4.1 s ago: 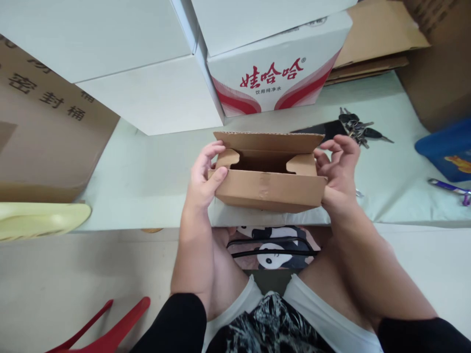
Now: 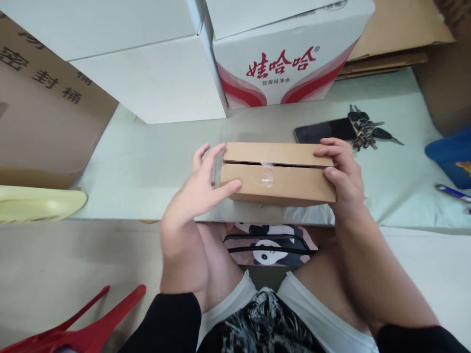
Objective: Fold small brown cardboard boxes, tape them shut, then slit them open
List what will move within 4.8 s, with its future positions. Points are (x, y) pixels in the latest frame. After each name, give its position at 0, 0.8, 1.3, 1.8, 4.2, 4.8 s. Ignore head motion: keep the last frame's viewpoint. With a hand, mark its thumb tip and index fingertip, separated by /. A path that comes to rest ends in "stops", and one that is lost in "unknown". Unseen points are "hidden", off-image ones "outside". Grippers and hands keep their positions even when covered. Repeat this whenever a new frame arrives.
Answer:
small brown cardboard box with clear tape: (278, 173) (263, 157) (262, 157) (283, 162) (299, 169) (294, 162)
white utility knife: (339, 182) (339, 182) (339, 182) (339, 182) (392, 156) (369, 140)
left hand: (240, 187)/(228, 150) (235, 155)/(241, 143) (263, 186)/(244, 144) (272, 194)/(258, 145) (288, 212)/(298, 185) (286, 195)/(298, 170)
right hand: (323, 171)/(313, 158) (283, 200)/(278, 182) (271, 200)/(263, 183) (290, 184)/(280, 168) (462, 124)/(433, 134) (362, 136)/(369, 133)

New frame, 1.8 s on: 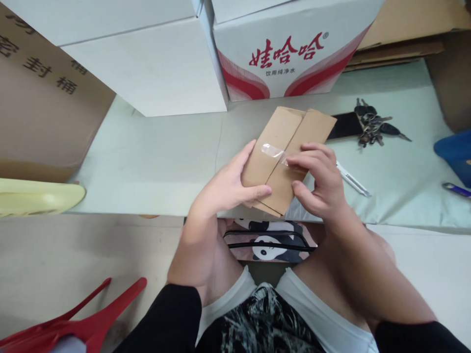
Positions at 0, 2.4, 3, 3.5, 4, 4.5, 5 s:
small brown cardboard box with clear tape: (286, 157) (302, 164) (297, 157) stops
white utility knife: (352, 180) (404, 151) (382, 133) (378, 136) (375, 141) (377, 139) (372, 140)
left hand: (274, 190)/(260, 139) (290, 209)/(300, 181) (288, 191)/(301, 165) stops
right hand: (293, 180)/(283, 163) outside/(451, 128) (375, 129)/(381, 126) (367, 131)/(375, 132) (360, 135)/(372, 138) (365, 133)/(376, 134) (353, 135)/(372, 137)

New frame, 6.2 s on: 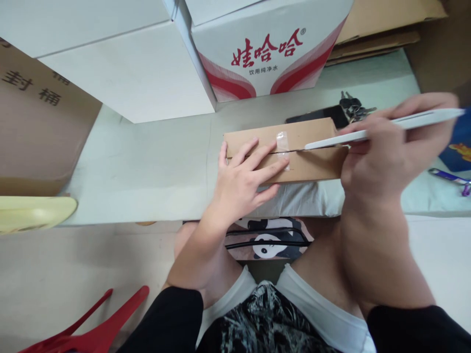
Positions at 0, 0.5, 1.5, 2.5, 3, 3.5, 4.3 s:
small brown cardboard box with clear tape: (283, 153) (268, 143) (274, 148) (266, 159) (270, 163) (272, 163) (271, 159)
white utility knife: (383, 128) (325, 144) (317, 180) hidden hidden hidden hidden
left hand: (277, 183)/(286, 161) (246, 170)/(244, 144) (235, 169)/(221, 135) (233, 166)/(232, 152) (239, 173)/(241, 163) (241, 171)/(238, 157) (234, 174)/(223, 149)
right hand: (376, 120)/(389, 115) (326, 140)/(319, 133) (312, 167)/(324, 122) (316, 160)/(292, 158) (322, 173)/(289, 170) (334, 168)/(297, 171) (343, 172)/(298, 167)

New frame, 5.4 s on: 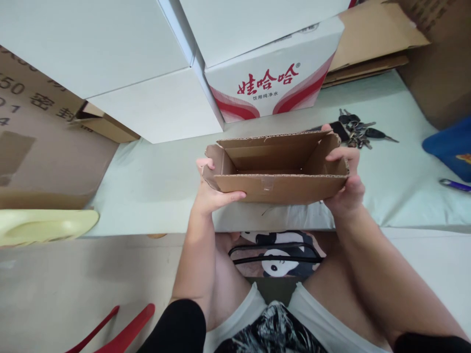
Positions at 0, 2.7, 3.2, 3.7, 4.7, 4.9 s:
small brown cardboard box with clear tape: (275, 170) (285, 137) (268, 144) (282, 144) (284, 161) (279, 155)
left hand: (245, 199)/(212, 170) (244, 187)/(225, 144) (252, 174)/(215, 145) (235, 184)/(234, 149) (236, 200)/(249, 179) (236, 178)/(229, 159)
right hand: (348, 180)/(323, 163) (301, 171)/(300, 157) (298, 166)/(300, 140) (304, 163)/(307, 154) (314, 159)/(318, 158) (310, 162)/(311, 155)

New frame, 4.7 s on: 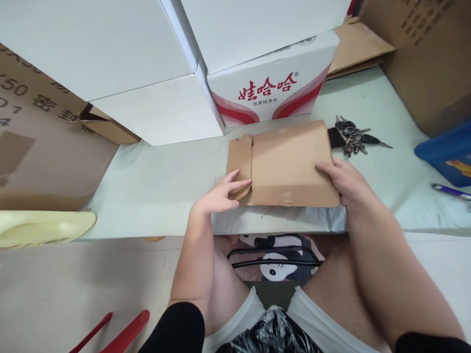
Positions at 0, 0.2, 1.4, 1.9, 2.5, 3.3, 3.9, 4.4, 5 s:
small brown cardboard box with clear tape: (283, 165) (278, 159) (270, 158) (292, 118) (433, 71) outside outside outside (419, 55)
left hand: (236, 203)/(249, 182) (236, 181)/(230, 162) (215, 161)/(202, 159) (217, 158)/(212, 159) (272, 154)/(261, 160) (364, 146)/(360, 145) (345, 116)/(351, 113) (346, 117)/(357, 113) (345, 87)/(345, 84)
right hand: (312, 163)/(316, 162) (309, 166)/(310, 159) (304, 174)/(308, 166) (323, 153)/(313, 151) (390, 135)/(358, 139) (428, 132)/(400, 136) (411, 132)/(395, 132) (408, 133)/(394, 132) (403, 132)/(386, 134)

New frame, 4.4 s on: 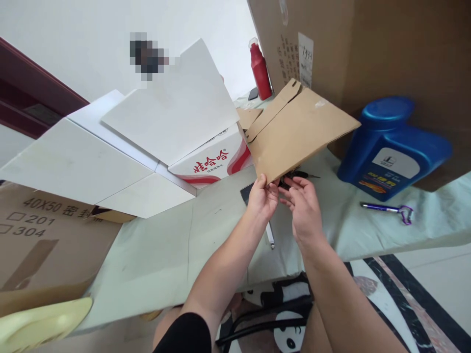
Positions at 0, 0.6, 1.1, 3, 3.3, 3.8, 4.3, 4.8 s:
small brown cardboard box with clear tape: (298, 130) (280, 134) stops
small brown cardboard box: (114, 215) (114, 215) (114, 215) (114, 215) (115, 217) (100, 237) (169, 239) (174, 247)
left hand: (264, 173)/(267, 171) (263, 150)/(261, 149) (256, 171)/(255, 174) (127, 274)/(133, 285) (125, 276)/(130, 287) (99, 298)/(105, 309) (21, 341)/(56, 343) (136, 245)/(142, 236)
right hand: (289, 186)/(293, 180) (285, 187)/(288, 184) (281, 188)/(281, 188) (127, 235)/(125, 232) (117, 222)/(117, 221) (114, 243)/(116, 242) (170, 235)/(169, 240) (208, 240)/(208, 231)

